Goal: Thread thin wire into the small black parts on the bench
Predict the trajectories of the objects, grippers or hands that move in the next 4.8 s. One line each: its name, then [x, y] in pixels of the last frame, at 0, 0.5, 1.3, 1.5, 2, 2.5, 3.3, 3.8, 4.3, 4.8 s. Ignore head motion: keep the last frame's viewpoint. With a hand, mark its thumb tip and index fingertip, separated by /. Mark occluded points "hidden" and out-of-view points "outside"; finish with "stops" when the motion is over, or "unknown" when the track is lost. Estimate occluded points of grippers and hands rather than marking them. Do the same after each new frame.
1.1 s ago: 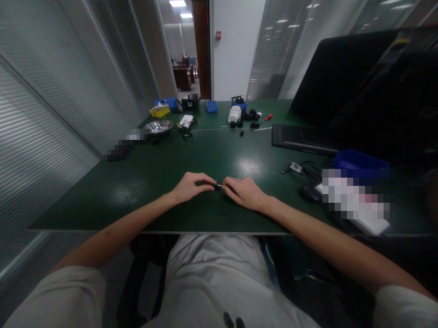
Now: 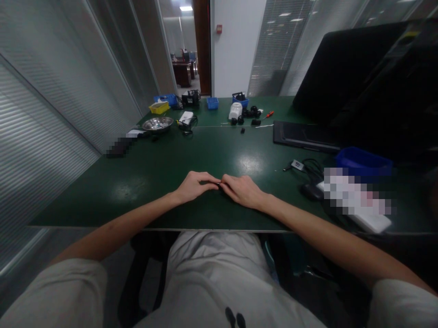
small black part: [219, 187] [219, 186] [220, 189] [214, 183] [205, 176] hidden hidden hidden hidden hidden
left hand: [218, 189]/[221, 184] [216, 186]/[219, 185] [216, 193]/[221, 188] [212, 186]/[216, 183] [203, 177]/[207, 173] [106, 165]/[102, 164] [99, 165]/[99, 163] unknown

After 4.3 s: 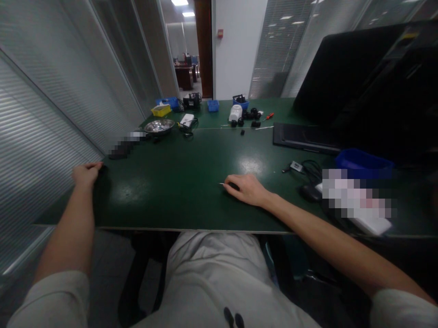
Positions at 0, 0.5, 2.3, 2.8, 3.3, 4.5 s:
small black part: hidden hidden hidden hidden [107, 166] [217, 191]
left hand: [102, 166]/[99, 166] [108, 166]/[102, 166] [106, 169]/[106, 167] [103, 170]/[101, 169] [110, 165]/[105, 165] [217, 197]/[218, 190]

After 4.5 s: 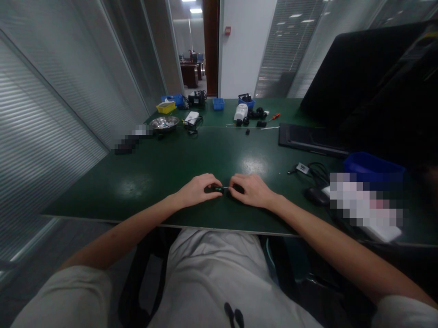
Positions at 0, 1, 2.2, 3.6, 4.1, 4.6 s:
small black part: [221, 190] [222, 190] [216, 186] [110, 164] hidden hidden
left hand: [221, 196]/[222, 189] [220, 192]/[225, 188] [212, 185]/[218, 184] [114, 166]/[113, 163] [109, 165]/[107, 161] [109, 165]/[107, 162]

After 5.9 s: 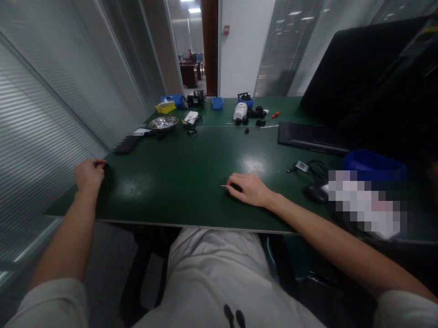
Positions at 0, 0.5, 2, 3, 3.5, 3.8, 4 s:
small black part: hidden hidden hidden hidden hidden [109, 168] [127, 166]

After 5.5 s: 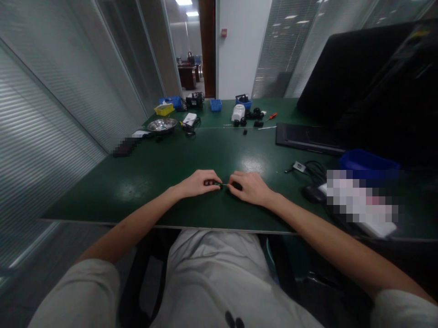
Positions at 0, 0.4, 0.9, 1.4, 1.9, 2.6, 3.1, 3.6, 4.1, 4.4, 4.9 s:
small black part: [222, 186] [222, 184] [223, 185] [222, 180] [219, 183] [221, 183] [127, 166] [104, 169] stops
left hand: [220, 189]/[223, 185] [220, 186]/[225, 182] [221, 186]/[226, 183] [219, 180]/[223, 180] [215, 178]/[222, 178] [218, 185]/[223, 182] [128, 168]/[126, 164] [105, 170]/[102, 171] stops

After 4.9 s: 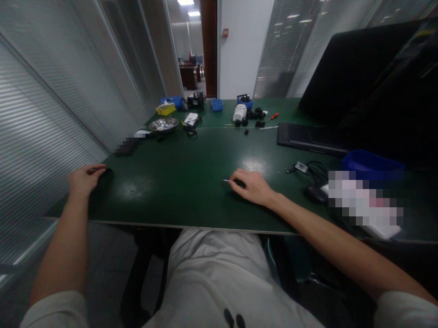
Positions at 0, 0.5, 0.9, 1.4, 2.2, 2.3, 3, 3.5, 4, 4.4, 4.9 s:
small black part: hidden hidden hidden hidden hidden hidden hidden hidden [110, 170] [158, 167] [225, 183]
left hand: [107, 170]/[104, 168] [106, 170]/[107, 169] [107, 170]/[105, 168] [107, 169]/[106, 168] [110, 170]/[107, 169] [109, 170]/[106, 169] [108, 170]/[108, 168] [110, 171]/[106, 170] [108, 171]/[106, 169] [159, 169]/[159, 166] [226, 184]/[227, 182]

